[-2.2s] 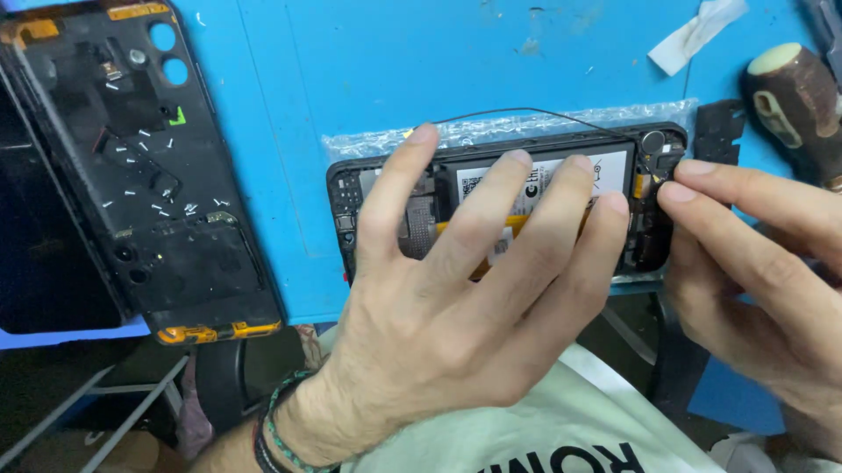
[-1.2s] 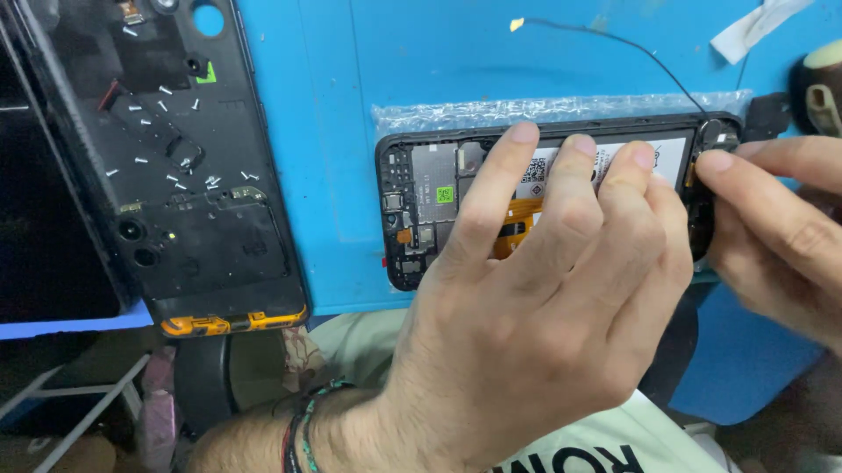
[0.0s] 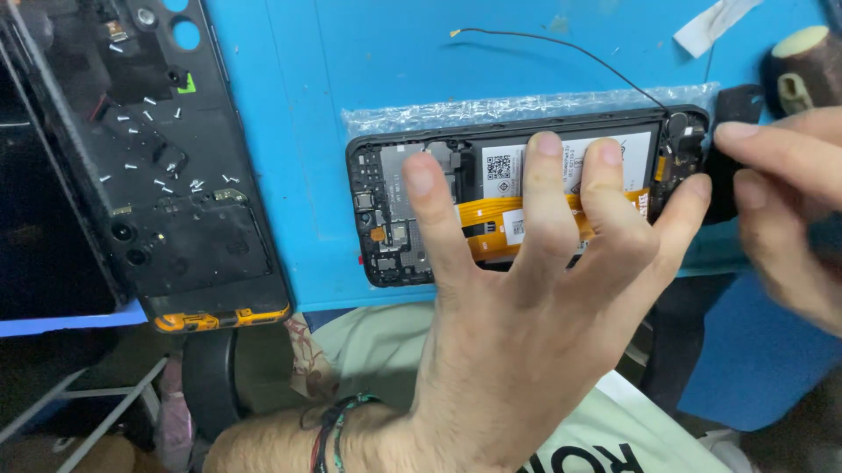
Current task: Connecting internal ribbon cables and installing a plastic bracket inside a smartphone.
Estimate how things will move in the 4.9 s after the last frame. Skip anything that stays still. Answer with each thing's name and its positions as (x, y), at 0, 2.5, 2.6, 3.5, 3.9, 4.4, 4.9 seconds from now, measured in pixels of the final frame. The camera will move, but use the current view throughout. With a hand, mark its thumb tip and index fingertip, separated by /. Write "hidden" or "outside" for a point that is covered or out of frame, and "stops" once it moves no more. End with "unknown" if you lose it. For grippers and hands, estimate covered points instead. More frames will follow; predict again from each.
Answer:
thin metal pry tool: hidden hidden (799, 173) (756, 145) (766, 149) (762, 147) (744, 150)
thin black antenna cable: (576, 47) (576, 47) (576, 47) (576, 47) (563, 72) (559, 76) (551, 93)
left hand: (630, 227)/(702, 174) (634, 245)/(717, 188) (641, 241)/(700, 190) (657, 234)/(702, 177) (706, 215)/(686, 140) (712, 223)/(683, 160) (708, 227)/(678, 180)

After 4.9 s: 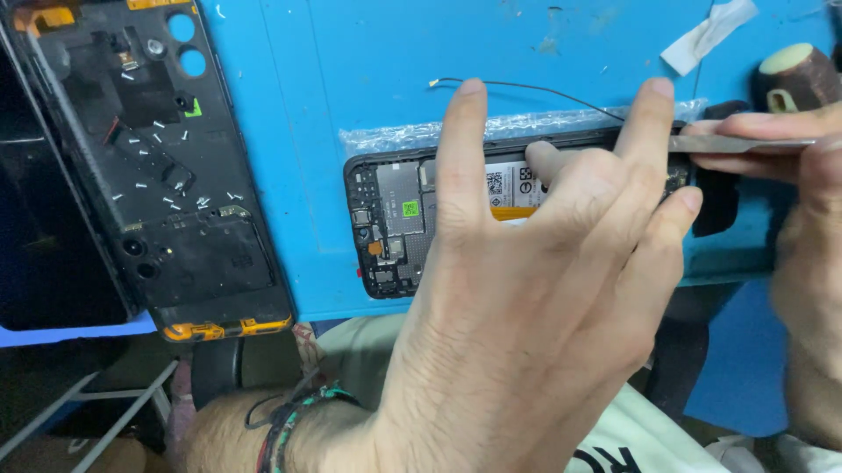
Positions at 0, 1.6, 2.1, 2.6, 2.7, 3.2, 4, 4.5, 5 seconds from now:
thin metal pry tool: (743, 145) (737, 152) (755, 143) (732, 140) (729, 139) (723, 132) (675, 97) (606, 114) (482, 129)
thin black antenna cable: (546, 89) (557, 136) (552, 136) (546, 135) (545, 136) (547, 132) (565, 118) (552, 129) hidden
left hand: (701, 221)/(671, 174) (684, 235)/(662, 171) (689, 228)/(650, 175) (689, 221)/(629, 169) (691, 222)/(627, 173) (643, 234)/(681, 185) (643, 259)/(689, 188) (641, 254)/(685, 188) (618, 253)/(656, 180)
right hand: (829, 145)/(734, 124) (800, 185)/(760, 162) (813, 143)/(712, 123) (783, 124)/(687, 125) (788, 124)/(684, 127) (764, 108)/(673, 113) (694, 90)/(676, 91) (620, 102)/(614, 98) (501, 98)/(503, 113)

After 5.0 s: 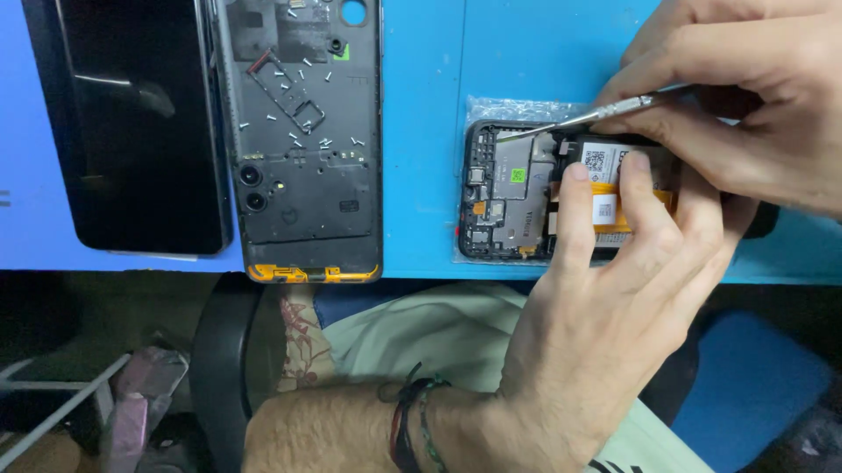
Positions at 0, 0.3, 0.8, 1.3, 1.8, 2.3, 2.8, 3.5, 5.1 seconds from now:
thin metal pry tool: (579, 120) (557, 115) (560, 112) (644, 106) (714, 101) (658, 131) (590, 122) (654, 127) hidden
left hand: (689, 235)/(730, 174) (679, 243)/(728, 181) (691, 242)/(740, 173) (734, 230)/(735, 171) (706, 242)/(757, 185) (681, 226)/(726, 164) (673, 239)/(716, 174) (675, 232)/(726, 168) (677, 244)/(759, 194)
right hand: (604, 94)/(601, 107) (590, 87)/(580, 101) (608, 81)/(556, 111) (754, 66)/(706, 74) (710, 116)/(694, 113) (665, 118)/(647, 123) (601, 99)/(586, 113) (661, 112)/(642, 122) unknown

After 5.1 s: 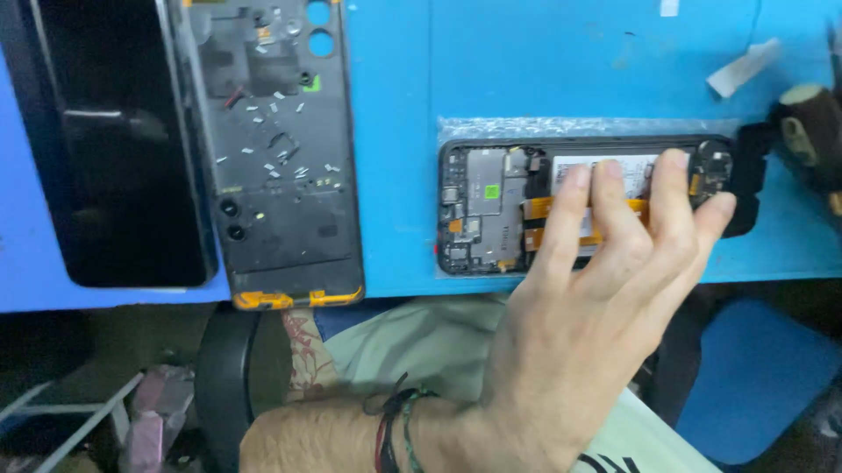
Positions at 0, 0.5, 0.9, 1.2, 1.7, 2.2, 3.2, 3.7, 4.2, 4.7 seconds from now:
black plastic bracket: (749, 180) (749, 180) (749, 180) (749, 180) (749, 180) (749, 180) (807, 197) (753, 208) (738, 204) (739, 201)
left hand: (657, 243)/(732, 191) (651, 234)/(731, 188) (676, 234)/(739, 187) (688, 236)/(728, 188) (690, 242)/(731, 192) (693, 241)/(743, 193) (648, 227)/(745, 199) (670, 212)/(727, 196) (654, 216)/(700, 209) (653, 245)/(762, 175)

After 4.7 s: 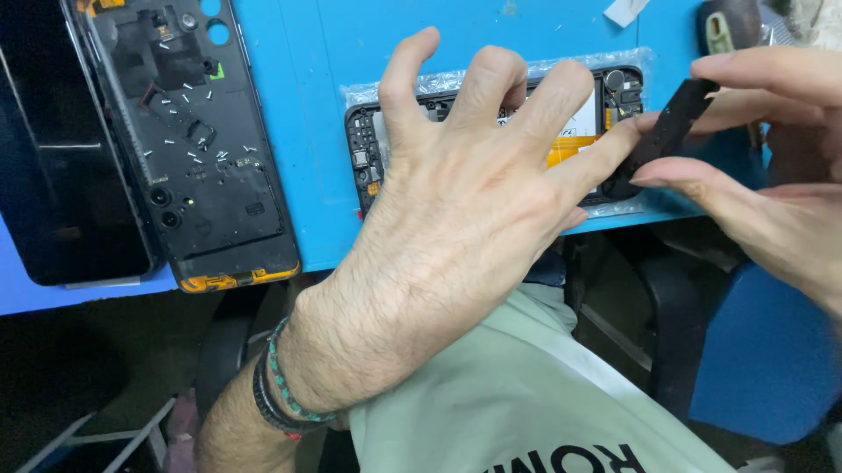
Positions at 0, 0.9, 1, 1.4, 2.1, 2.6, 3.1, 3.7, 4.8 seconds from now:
black plastic bracket: (660, 138) (635, 134) (636, 133) (634, 129) (635, 130) (636, 143) (648, 126) (662, 105) (660, 116)
left hand: (574, 193)/(642, 98) (576, 119)/(578, 139) (574, 115)/(568, 142) (561, 102)/(564, 146) (574, 108)/(565, 151) (574, 108)/(627, 41) (597, 90)/(606, 121) (613, 19)/(624, 104) (613, 51)/(623, 71)
right hand: (641, 182)/(697, 54) (633, 178)/(659, 51) (637, 179)/(665, 50) (635, 180)/(655, 49) (635, 182)/(647, 53) (627, 198)/(673, 76) (644, 186)/(645, 175) (645, 227)/(639, 199) (673, 217)/(634, 185)

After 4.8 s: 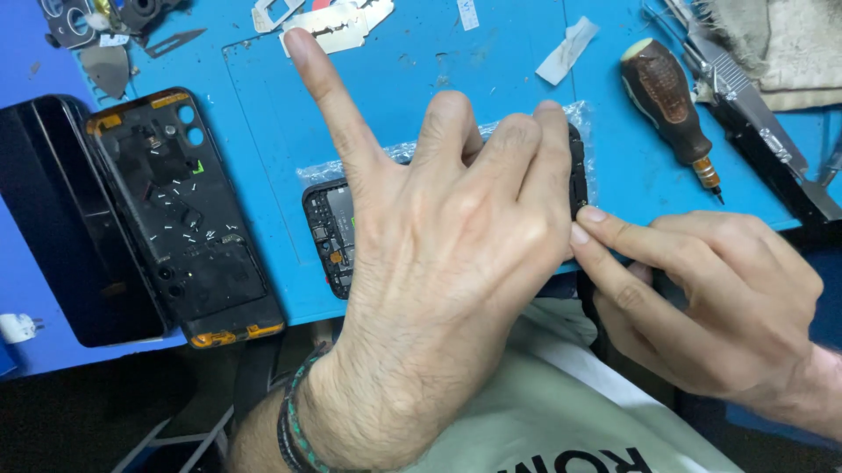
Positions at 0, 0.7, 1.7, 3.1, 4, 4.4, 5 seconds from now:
black plastic bracket: (576, 181) (576, 181) (584, 189) (576, 198) (563, 196) (570, 198) hidden
left hand: (510, 134)/(521, 152) (497, 131)/(512, 208) (526, 148)/(519, 187) (550, 209)/(532, 217) (515, 210)/(506, 212) (525, 187)/(538, 131) (518, 148)/(532, 202)
right hand: (616, 267)/(575, 237) (592, 294)/(585, 253) (595, 294)/(575, 245) (569, 288)/(573, 258) (571, 278)/(549, 242) (570, 284)/(551, 248) (596, 298)/(578, 257)

